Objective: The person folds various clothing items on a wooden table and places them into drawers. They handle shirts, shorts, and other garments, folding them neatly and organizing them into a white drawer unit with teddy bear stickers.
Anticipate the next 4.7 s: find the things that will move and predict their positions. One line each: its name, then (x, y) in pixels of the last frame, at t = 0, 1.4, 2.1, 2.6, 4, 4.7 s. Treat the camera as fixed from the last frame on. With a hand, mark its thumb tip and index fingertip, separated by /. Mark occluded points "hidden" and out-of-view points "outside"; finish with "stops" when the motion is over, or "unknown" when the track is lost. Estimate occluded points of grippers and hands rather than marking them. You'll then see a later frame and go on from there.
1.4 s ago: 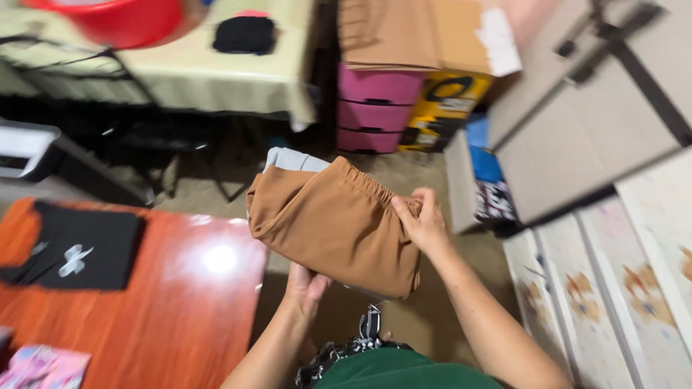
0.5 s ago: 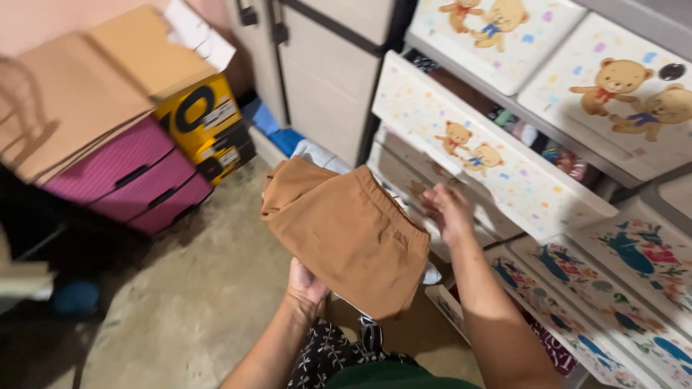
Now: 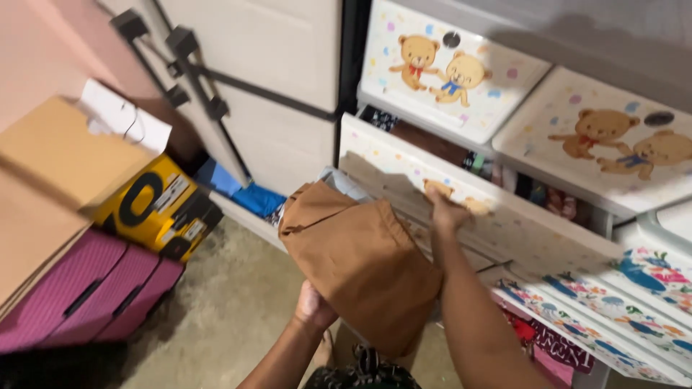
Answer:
brown shorts: (362, 265) (339, 269) (344, 260) (366, 245) (546, 239) (442, 237)
light gray folded garment: (344, 184) (328, 205) (347, 197) (363, 190) (417, 213) (373, 190)
upper wide teddy bear drawer: (465, 200) (468, 174) stops
second wide teddy bear drawer: (419, 232) (438, 217) (434, 264) (435, 238) stops
left hand: (324, 262)/(347, 254) (305, 261)/(321, 261) (314, 243)/(333, 245) (341, 248)/(355, 250) (403, 217)/(409, 217) (351, 197)/(362, 196)
right hand: (437, 186)/(452, 186) (448, 230)/(432, 213) (428, 252)/(411, 244) (408, 239)/(429, 222) (589, 243)/(584, 231) (471, 255)/(472, 251)

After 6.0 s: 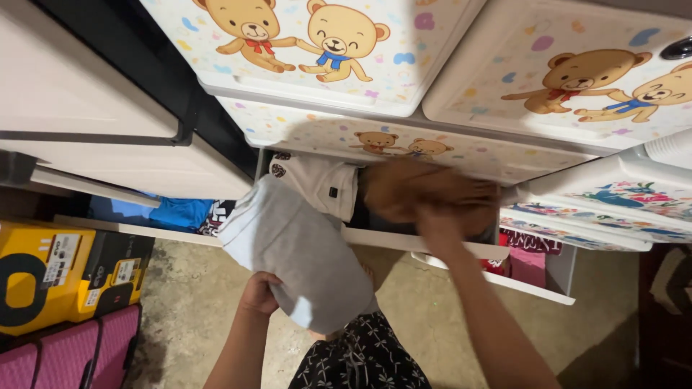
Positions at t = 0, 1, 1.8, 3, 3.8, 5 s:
brown shorts: (427, 194) (415, 201) (405, 175) hidden hidden hidden
light gray folded garment: (297, 254) (323, 294) (308, 223) (296, 230) (318, 227) (407, 217)
second wide teddy bear drawer: (395, 240) (395, 240) (379, 187) (376, 174) stops
third wide teddy bear drawer: hidden hidden hidden (366, 190) (411, 249) (380, 240)
left hand: (276, 281)/(287, 254) (296, 289)/(305, 274) (303, 204)/(303, 196) (286, 259)/(285, 253) (305, 258)/(306, 239) (385, 234)/(386, 212)
right hand: (423, 222)/(422, 205) (426, 211)/(444, 194) (424, 197)/(432, 194) (393, 198)/(373, 187) (360, 235)/(340, 237) (426, 231)/(452, 216)

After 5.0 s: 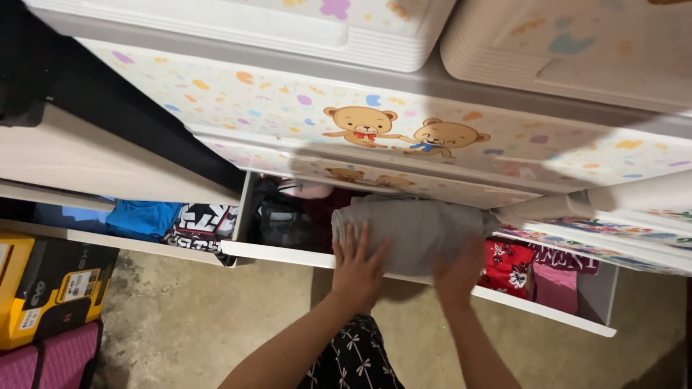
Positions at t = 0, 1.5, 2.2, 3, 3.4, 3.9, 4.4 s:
light gray folded garment: (411, 236) (400, 225) (404, 211) hidden hidden hidden hidden
third wide teddy bear drawer: (373, 267) (350, 263) (355, 228) (354, 199) (341, 201) stops
left hand: (380, 259)/(383, 230) (308, 248)/(335, 252) (281, 223)/(312, 217) (282, 201)/(297, 208) (265, 244)/(267, 251) (217, 320)/(216, 318) outside
right hand: (436, 254)/(472, 235) (343, 232)/(373, 204) (394, 232)/(415, 229) (394, 218)/(395, 213) (355, 224)/(352, 217) (291, 237)/(287, 224) (245, 341)/(238, 325)

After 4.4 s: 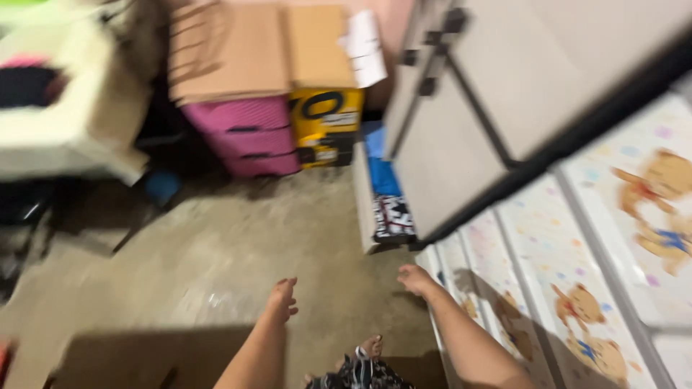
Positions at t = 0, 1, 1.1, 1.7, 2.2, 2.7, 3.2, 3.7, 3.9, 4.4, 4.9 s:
left hand: (296, 277)/(289, 278) outside outside outside outside outside unknown
right hand: (393, 276)/(394, 268) (168, 332)/(157, 324) (138, 352)/(126, 345) outside outside outside unknown

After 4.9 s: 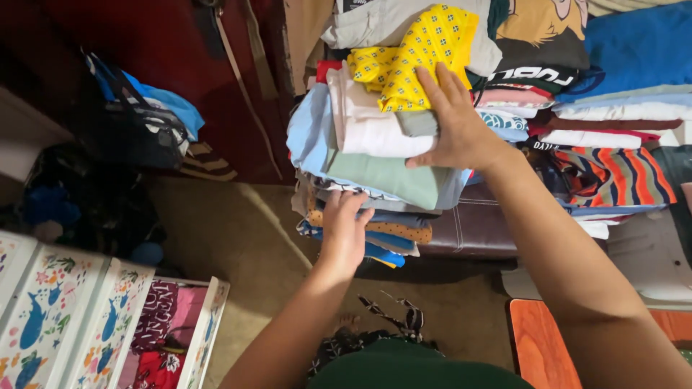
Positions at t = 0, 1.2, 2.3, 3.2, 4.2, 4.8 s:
yellow patterned shorts: (430, 56) (437, 80) (437, 114) outside outside outside
stack of folded clothes: (378, 138) (378, 143) (366, 163) (628, 339) (654, 378) outside
left hand: (357, 196)/(351, 188) (347, 165)/(361, 150) (342, 100)/(385, 91) (669, 240)/outside (578, 315)/(559, 303) outside/(678, 354)
right hand: (411, 172)/(420, 71) (418, 173)/(441, 93) (400, 197)/(446, 124) (627, 385)/outside outside outside

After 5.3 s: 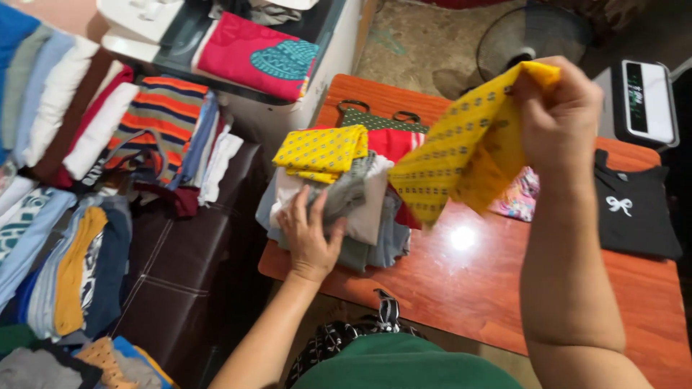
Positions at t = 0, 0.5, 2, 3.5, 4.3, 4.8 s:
yellow patterned shorts: (470, 146) (536, 232) (550, 253) (507, 268) (509, 242) (514, 261)
left hand: (344, 219)/(323, 191) (488, 223)/(486, 158) (519, 198)/(514, 196) (514, 237)/(513, 247) (476, 254)/(477, 233) (471, 268)/(480, 259)
right hand: (517, 79)/(515, 80) (546, 168)/(539, 163) (652, 237)/(632, 231) (546, 268)/(526, 265) (532, 266)/(552, 254) (537, 297)/(537, 281)

